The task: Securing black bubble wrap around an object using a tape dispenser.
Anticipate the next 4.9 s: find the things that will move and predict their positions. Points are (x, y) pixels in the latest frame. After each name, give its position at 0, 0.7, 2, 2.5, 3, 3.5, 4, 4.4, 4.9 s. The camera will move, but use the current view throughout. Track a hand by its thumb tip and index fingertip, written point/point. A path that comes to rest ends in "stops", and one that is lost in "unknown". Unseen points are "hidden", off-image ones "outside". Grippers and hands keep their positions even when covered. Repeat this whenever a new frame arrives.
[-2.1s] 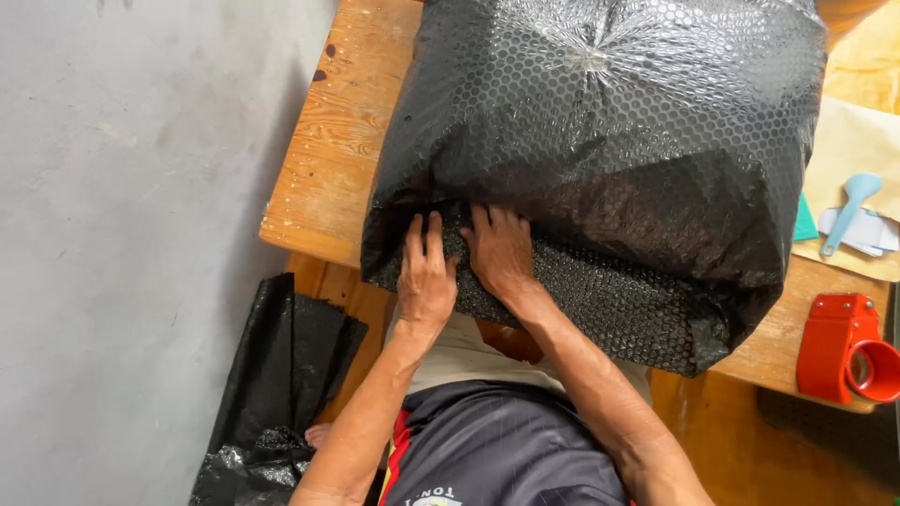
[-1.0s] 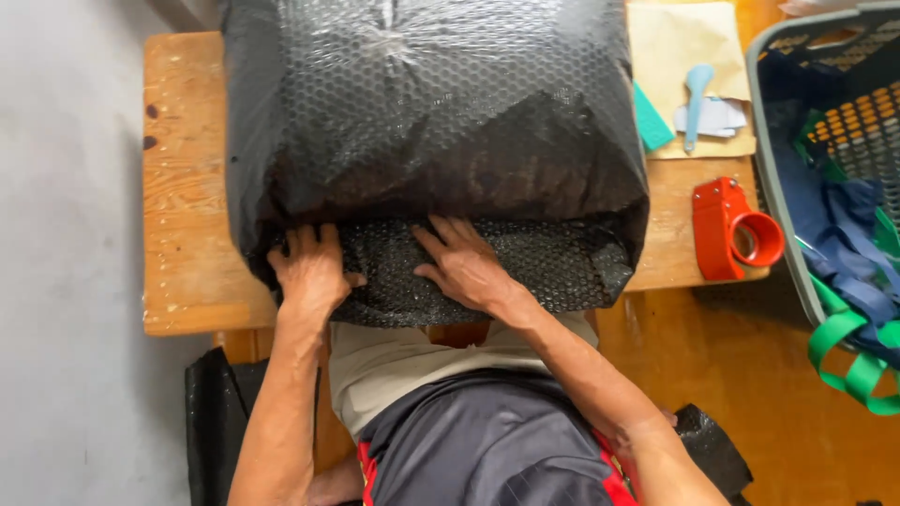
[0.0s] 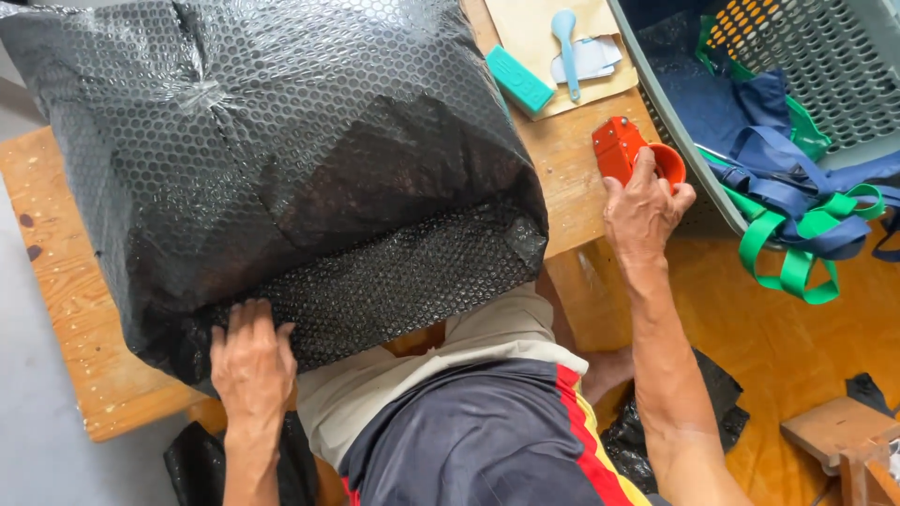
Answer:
red tape dispenser: (633, 157) (491, 340) (434, 352) (436, 355) (437, 353) (436, 352) (440, 348) (448, 349) (489, 308)
left hand: (283, 328)/(262, 305) (393, 291)/(434, 265) (386, 313)/(363, 292) (388, 314)/(362, 289) (384, 314)/(357, 288) (382, 311)/(351, 285) (411, 328)/(380, 310) (438, 356)/(430, 320) (543, 433)/(553, 420)
right hand: (611, 179)/(642, 148) (507, 358)/(502, 310) (438, 396)/(449, 351) (441, 394)/(451, 361) (438, 389)/(450, 360) (445, 388)/(456, 359) (437, 387)/(451, 356) (435, 385)/(450, 361) (485, 351)/(487, 312)

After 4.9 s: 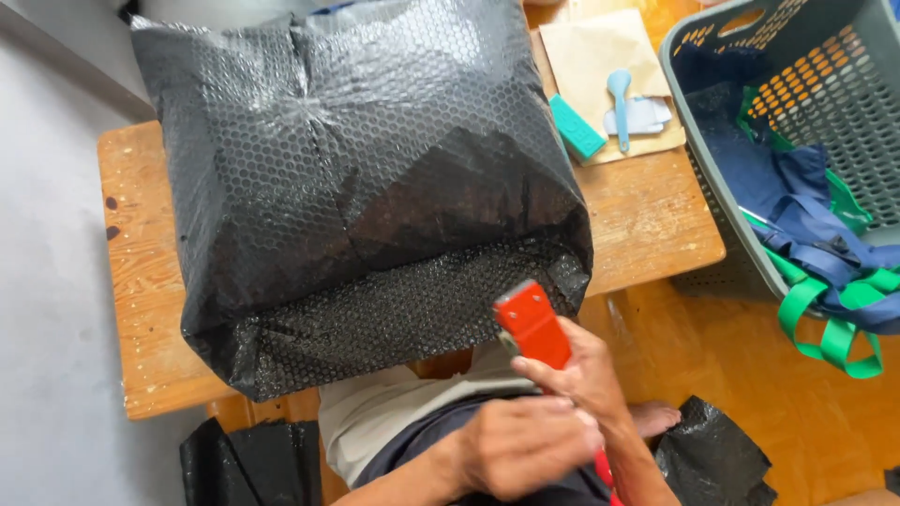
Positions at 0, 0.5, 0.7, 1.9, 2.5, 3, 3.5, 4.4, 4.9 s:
black bubble-wrapped package: (366, 169) (366, 169) (366, 169) (366, 169) (366, 169) (366, 169) (370, 154) (356, 119) (357, 147)
red tape dispenser: (532, 326) (669, 206) stops
piece of clear tape: hidden hidden hidden hidden (436, 320) (466, 314) (488, 310) (499, 152) (425, 208)
left hand: (581, 453)/(593, 442) (413, 350)/(437, 287) (409, 353)/(443, 286) (449, 417)/(398, 305) (417, 408)/(356, 304) (408, 340)/(398, 268) (388, 335)/(389, 313) (316, 248)/(302, 248) (347, 326)/(350, 322)
right hand: (519, 370)/(524, 332) (638, 226)/(678, 215) (628, 219)/(678, 212) (443, 305)/(437, 290) (444, 323)/(444, 321) (466, 352)/(475, 338) (490, 320)/(494, 323) (492, 190)/(507, 162) (391, 291)/(432, 225)

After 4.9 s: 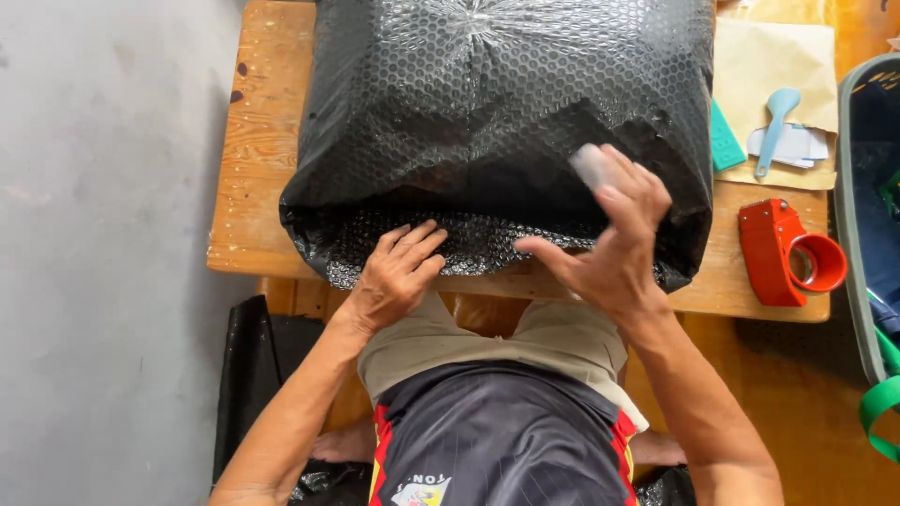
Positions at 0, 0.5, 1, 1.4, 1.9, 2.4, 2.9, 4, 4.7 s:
black bubble-wrapped package: (503, 96) (505, 108) (515, 106) (504, 104) (510, 102) (506, 105) (508, 109) (510, 110) (522, 102)
piece of clear tape: (591, 166) (431, 115) (442, 112) (553, 146) (574, 161) (610, 155) (613, 152) (619, 154) (687, 172)
left hand: (440, 260)/(442, 258) (457, 296)/(427, 259) (465, 238)/(441, 197) (464, 232)/(446, 189) (470, 226)/(450, 196) (464, 238)/(443, 204) (460, 260)/(435, 245) (532, 341)/(514, 293) (531, 283)/(526, 282)
right hand: (514, 237)/(599, 183) (417, 184)/(427, 139) (450, 183)/(438, 128) (506, 188)/(547, 162) (549, 192)/(567, 176) (580, 185)/(604, 167) (576, 189)/(607, 163) (582, 184)/(611, 165) (604, 214)/(682, 194)

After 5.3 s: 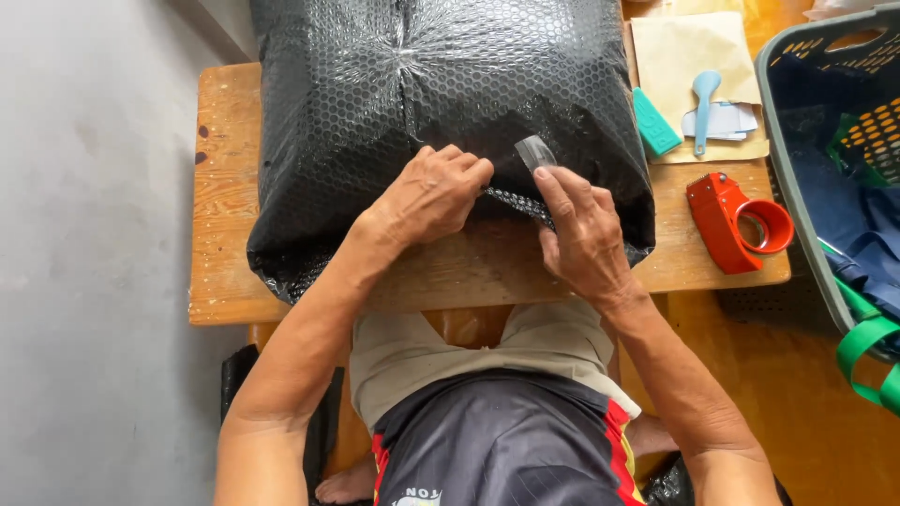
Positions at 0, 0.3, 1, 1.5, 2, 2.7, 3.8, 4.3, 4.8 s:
piece of clear tape: (534, 153) (563, 105) (593, 73) (595, 75) (573, 165) (521, 177) hidden (496, 163) (507, 160)
left hand: (476, 182)/(480, 177) (476, 176)/(477, 165) (504, 166)/(487, 164) (515, 165)/(508, 160) (516, 168)/(506, 163) (509, 164)/(510, 147) (504, 162)/(508, 144) (511, 195)/(508, 141) (501, 171)/(499, 134)
right hand: (537, 211)/(537, 167) (545, 170)/(562, 117) (552, 170)/(595, 86) (583, 174)/(594, 90) (526, 224)/(563, 184) (533, 175)/(542, 165) (509, 169)/(518, 169) (509, 165)/(516, 136) (509, 162)/(542, 134)

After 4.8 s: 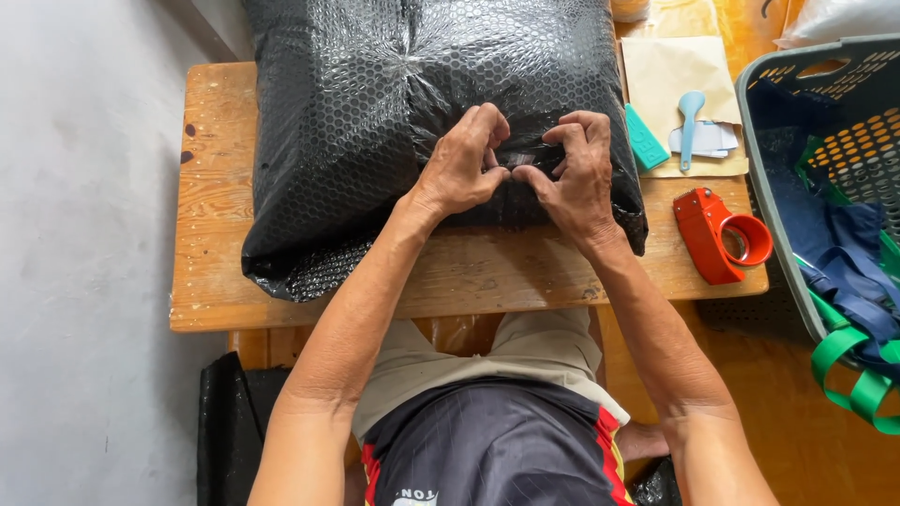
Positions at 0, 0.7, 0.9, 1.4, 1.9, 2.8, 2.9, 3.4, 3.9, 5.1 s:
black bubble-wrapped package: (439, 96) (440, 96) (442, 96) (442, 96) (443, 97) (442, 94) (445, 99) (437, 108) (443, 108) (446, 114)
left hand: (504, 174)/(504, 136) (502, 168)/(495, 124) (504, 170)/(495, 126) (497, 165)/(496, 126) (499, 165)/(497, 130) (510, 154)/(505, 140) (444, 122)/(430, 107) (316, 161)/(274, 134) (383, 250)/(379, 245) (391, 268)/(399, 250)
right hand: (513, 164)/(546, 138) (507, 161)/(552, 133) (504, 153)/(554, 133) (517, 155)/(553, 132) (531, 148)/(552, 129) (543, 183)/(547, 129) (556, 174)/(550, 128) (566, 161)/(615, 94) (424, 264)/(394, 250) (412, 267)/(396, 270)

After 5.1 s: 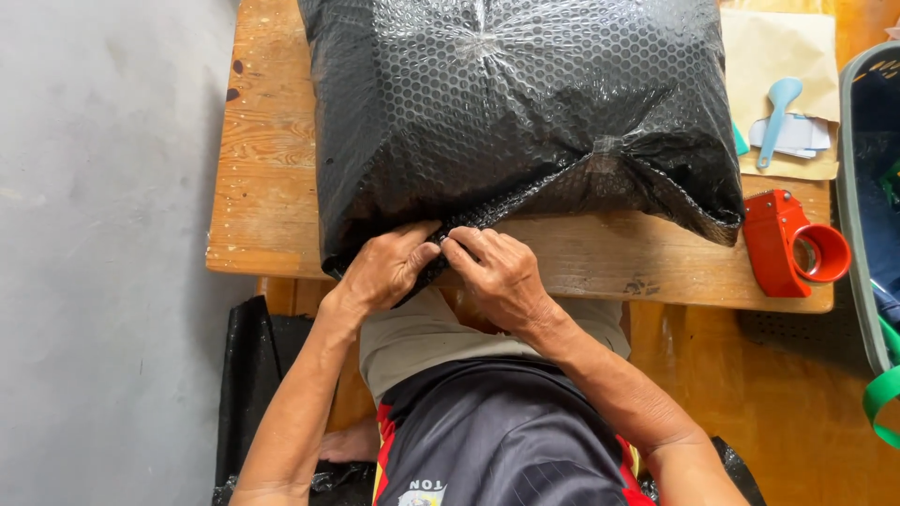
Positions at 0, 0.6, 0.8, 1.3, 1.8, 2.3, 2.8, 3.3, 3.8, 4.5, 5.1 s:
left hand: (434, 244)/(441, 224) (411, 258)/(390, 231) (421, 260)/(396, 233) (341, 269)/(351, 241) (335, 275)/(340, 272) (334, 289)/(315, 272) (351, 263)/(345, 260) (349, 262)/(337, 262) (370, 272)/(355, 272) (368, 278)/(348, 265) (376, 277)/(334, 262)
right hand: (461, 247)/(441, 247) (450, 249)/(436, 250) (449, 247)/(436, 250) (450, 245)/(436, 246) (446, 246)/(433, 249) (447, 249)/(432, 248) (363, 271)/(369, 266) (339, 258)/(381, 258) (377, 263)/(350, 244) (380, 251)/(366, 247) (390, 249)/(393, 258)

